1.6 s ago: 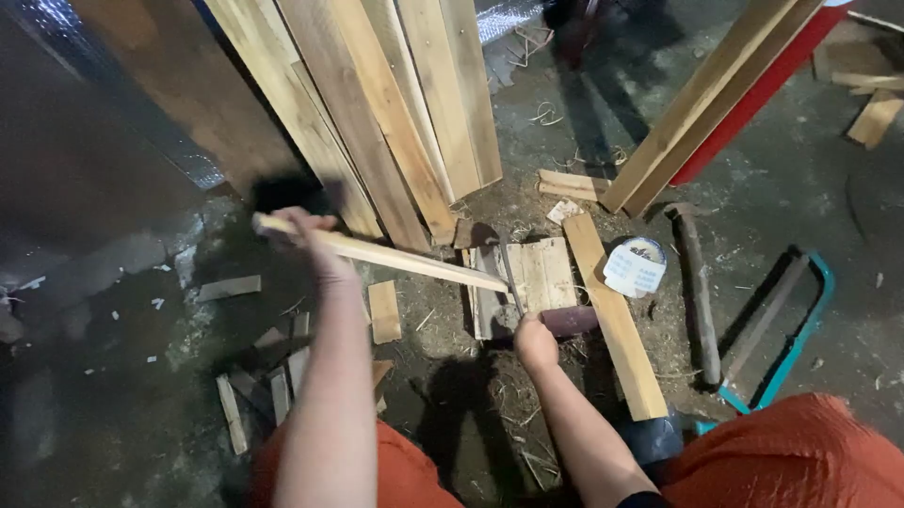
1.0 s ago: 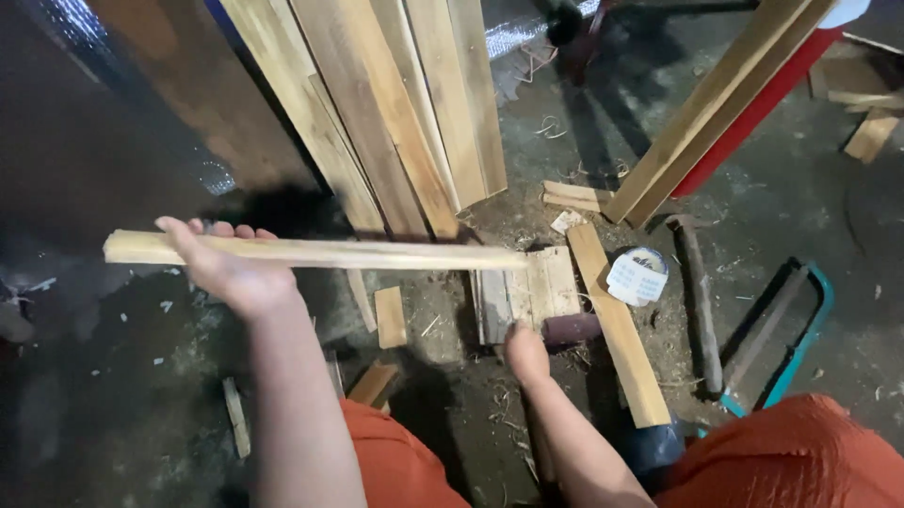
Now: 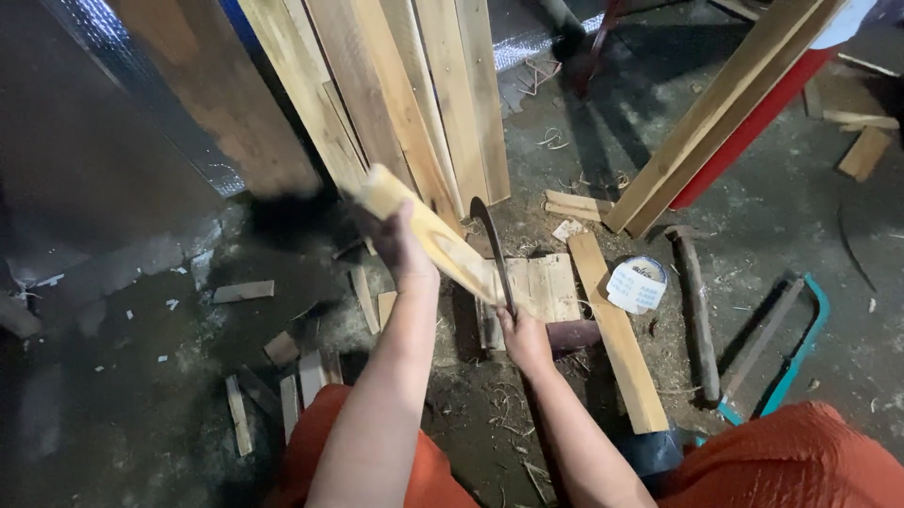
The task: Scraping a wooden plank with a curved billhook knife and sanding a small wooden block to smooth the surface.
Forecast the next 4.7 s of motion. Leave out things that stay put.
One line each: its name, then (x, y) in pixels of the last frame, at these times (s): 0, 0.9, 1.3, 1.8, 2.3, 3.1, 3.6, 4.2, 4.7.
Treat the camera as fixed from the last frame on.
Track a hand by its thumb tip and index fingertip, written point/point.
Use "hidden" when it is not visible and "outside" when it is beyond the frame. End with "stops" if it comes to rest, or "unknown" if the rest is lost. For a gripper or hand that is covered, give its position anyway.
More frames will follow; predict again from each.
pale wooden plank with oval grain mark: (445, 247) (463, 261) (464, 257) (446, 252) (450, 257) (444, 257) stops
curved billhook knife: (510, 302) (466, 314) (457, 309) (461, 315) (463, 313) (461, 315) (464, 318) (469, 319) (457, 323)
left hand: (405, 195)/(359, 195) (398, 208)/(389, 201) (381, 215)/(378, 211) (350, 188)/(361, 202) (368, 187)/(370, 212) (355, 200)/(365, 217) (357, 207)/(361, 224) (358, 213)/(371, 216) (362, 213)/(363, 226)
right hand: (498, 311)/(502, 316) (469, 323)/(471, 320) (466, 327)/(473, 328) (469, 339)/(478, 334) (470, 336)/(477, 330) (465, 337)/(474, 335) (470, 340)/(479, 334) (473, 341)/(478, 331) (469, 347)/(475, 339)

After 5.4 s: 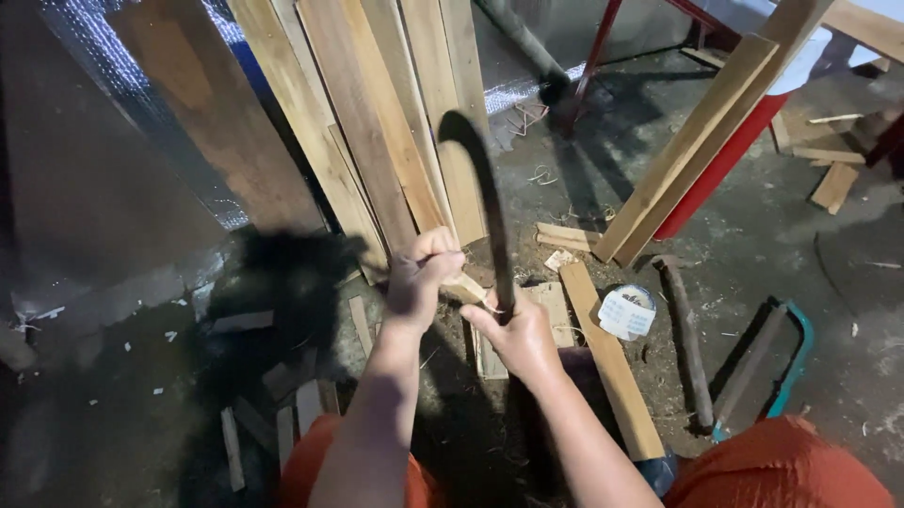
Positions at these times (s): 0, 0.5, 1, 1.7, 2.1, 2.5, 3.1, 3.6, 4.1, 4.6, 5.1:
pale wooden plank with oval grain mark: (460, 285) (438, 278) (448, 277) (440, 276) (458, 275) (455, 275) (457, 271) (435, 269) stops
curved billhook knife: (504, 282) (519, 293) (502, 296) (545, 313) (504, 298) (512, 299) (497, 293) (516, 303) (462, 327) (466, 325) (466, 333)
left hand: (464, 257)/(445, 277) (413, 234)/(408, 251) (449, 241)/(432, 255) (399, 226)/(391, 241) (462, 241)/(442, 261) (450, 235)/(432, 257) (461, 239)/(440, 259) (383, 218)/(384, 234) (356, 219)/(365, 231) (350, 223)/(362, 231) (354, 236)/(362, 222)
right hand: (465, 313)/(489, 313) (493, 301)/(495, 332) (462, 311)/(487, 320) (522, 321)/(525, 324) (481, 297)/(489, 306) (495, 304)/(493, 326) (482, 300)/(486, 308) (501, 311)/(507, 321) (468, 347)/(472, 345) (473, 345)/(473, 346) (470, 350)/(474, 339)

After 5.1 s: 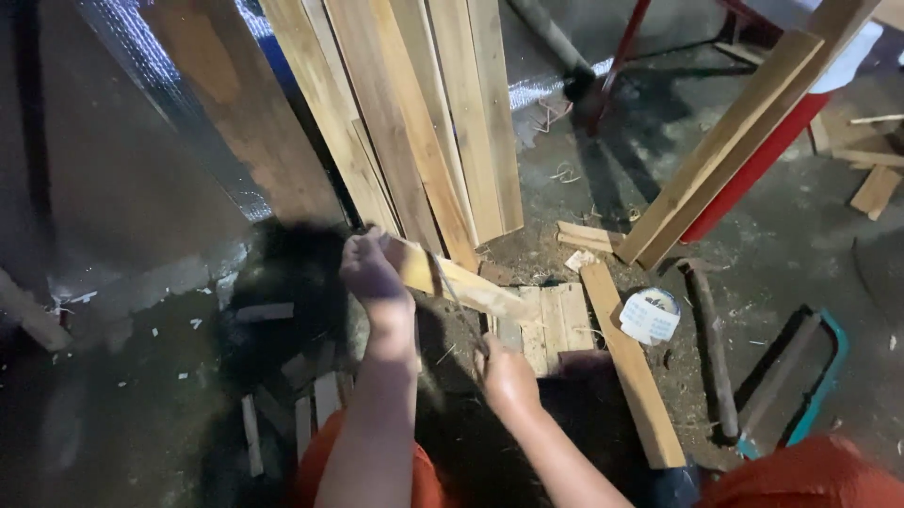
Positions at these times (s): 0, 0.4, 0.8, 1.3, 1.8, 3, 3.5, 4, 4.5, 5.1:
pale wooden plank with oval grain mark: (446, 279) (445, 282) (445, 282) (443, 277) (432, 284) (466, 277) (473, 280) (482, 279) (485, 281) (476, 286)
curved billhook knife: (477, 339) (475, 342) (472, 342) (484, 326) (511, 354) (514, 268) (538, 262) (535, 265) (532, 267) (564, 273)
left hand: (371, 239)/(378, 225) (372, 231)/(386, 235) (368, 228)/(379, 234) (369, 230)/(377, 232) (354, 234)/(366, 242) (449, 240)/(448, 255) (439, 236)/(435, 257) (464, 240)/(464, 261) (470, 243)/(468, 265) (440, 240)/(442, 256)
right hand: (482, 357)/(486, 345) (476, 359)/(478, 354) (477, 363)/(482, 364) (500, 354)/(502, 352) (514, 377)/(517, 371) (481, 276)/(482, 273) (510, 268)/(520, 275) (490, 278)/(493, 274) (506, 274)/(505, 281) (531, 279)/(535, 273)

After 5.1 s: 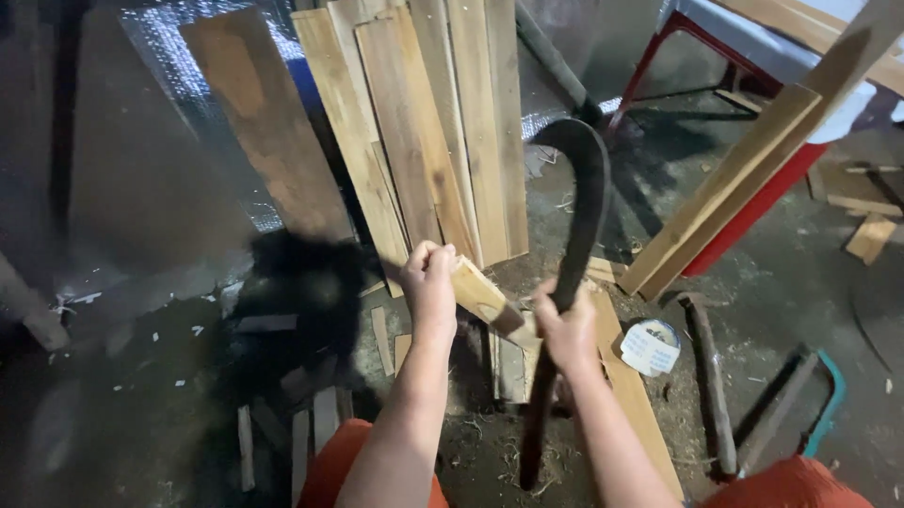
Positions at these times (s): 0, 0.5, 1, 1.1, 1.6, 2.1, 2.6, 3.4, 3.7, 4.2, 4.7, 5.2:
pale wooden plank with oval grain mark: (483, 298) (488, 293) (467, 294) (461, 289) (452, 288) (448, 287) (475, 279) (466, 288) (459, 290) (456, 293) (453, 295) (447, 293)
curved billhook knife: (568, 289) (539, 295) (576, 320) (555, 327) (510, 342) (502, 350) (523, 300) (501, 329) (506, 344) (496, 345) (494, 354) (492, 354)
left hand: (451, 252)/(452, 267) (474, 255)/(474, 272) (416, 240)/(420, 255) (414, 236)/(414, 250) (383, 223)/(402, 237) (373, 225)/(392, 240) (454, 233)/(467, 233) (415, 237)/(427, 232) (400, 248)/(415, 244) (382, 253)/(395, 246) (376, 254)/(389, 248) (368, 249)/(381, 242)
right hand: (536, 294)/(539, 288) (510, 297)/(508, 295) (557, 319)/(550, 346) (530, 331)/(531, 356) (494, 348)/(496, 348) (493, 363)/(500, 375) (482, 306)/(488, 287) (489, 337)/(490, 338) (497, 355)/(499, 363) (490, 361)/(492, 359) (488, 363)/(494, 372) (483, 362)/(491, 371)

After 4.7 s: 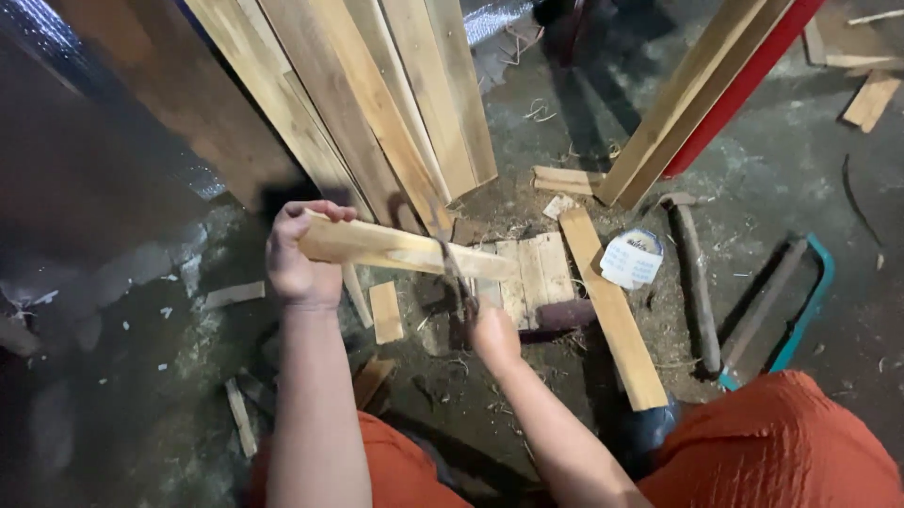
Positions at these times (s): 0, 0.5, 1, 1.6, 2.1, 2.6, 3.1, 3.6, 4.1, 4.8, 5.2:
pale wooden plank with oval grain mark: (403, 250) (396, 249) (412, 242) (320, 236) (352, 234) (349, 233) (366, 235) (340, 233) (361, 241) (396, 248) (402, 251)
curved billhook knife: (470, 299) (466, 300) (517, 301) (513, 330) (495, 389) stops
left hand: (302, 218)/(319, 208) (293, 214)/(309, 202) (391, 211)/(370, 200) (184, 213)/(225, 199) (172, 220)/(240, 200) (166, 223)/(224, 209) (177, 218)/(249, 196) (140, 230)/(214, 197) (259, 214)/(319, 197) (326, 210)/(372, 210) (352, 216)/(395, 212)
right hand: (468, 307)/(477, 315) (462, 308)/(473, 315) (512, 308)/(522, 309) (519, 323)/(528, 320) (522, 239)/(507, 253) (557, 243)/(548, 264) (507, 254)/(492, 272) (581, 247)/(593, 233) (501, 248)/(496, 255) (481, 269)/(474, 265) (469, 271)/(468, 281)

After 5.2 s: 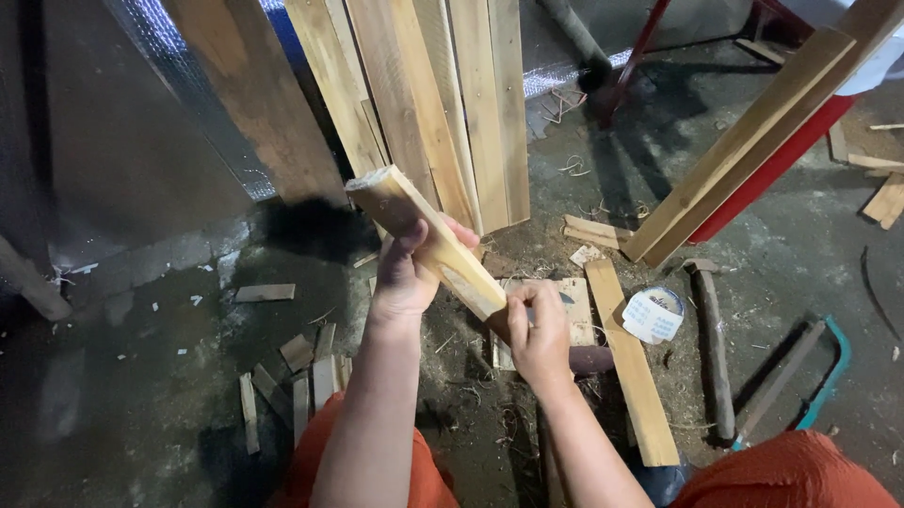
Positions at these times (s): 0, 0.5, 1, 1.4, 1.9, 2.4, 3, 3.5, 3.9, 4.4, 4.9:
pale wooden plank with oval grain mark: (455, 265) (465, 269) (493, 308) (497, 311) (496, 313) (491, 309) (493, 309) (445, 284) (439, 269) (478, 256) (486, 267)
left hand: (418, 225)/(452, 229) (441, 224)/(450, 214) (516, 249)/(501, 252) (516, 255)/(512, 256) (520, 257)/(512, 258) (501, 251)/(498, 255) (533, 255)/(525, 254) (416, 211)/(439, 222) (378, 201)/(399, 173) (495, 260)/(463, 204) (503, 244)/(480, 211)
right hand: (514, 293)/(510, 302) (536, 290)/(525, 318) (523, 276)/(522, 271) (555, 272)/(544, 285) (531, 278)/(527, 292) (527, 281)/(521, 289) (540, 273)/(532, 284) (492, 331)/(490, 288) (475, 364)/(471, 303) (488, 342)/(489, 303) (485, 344)/(489, 330)

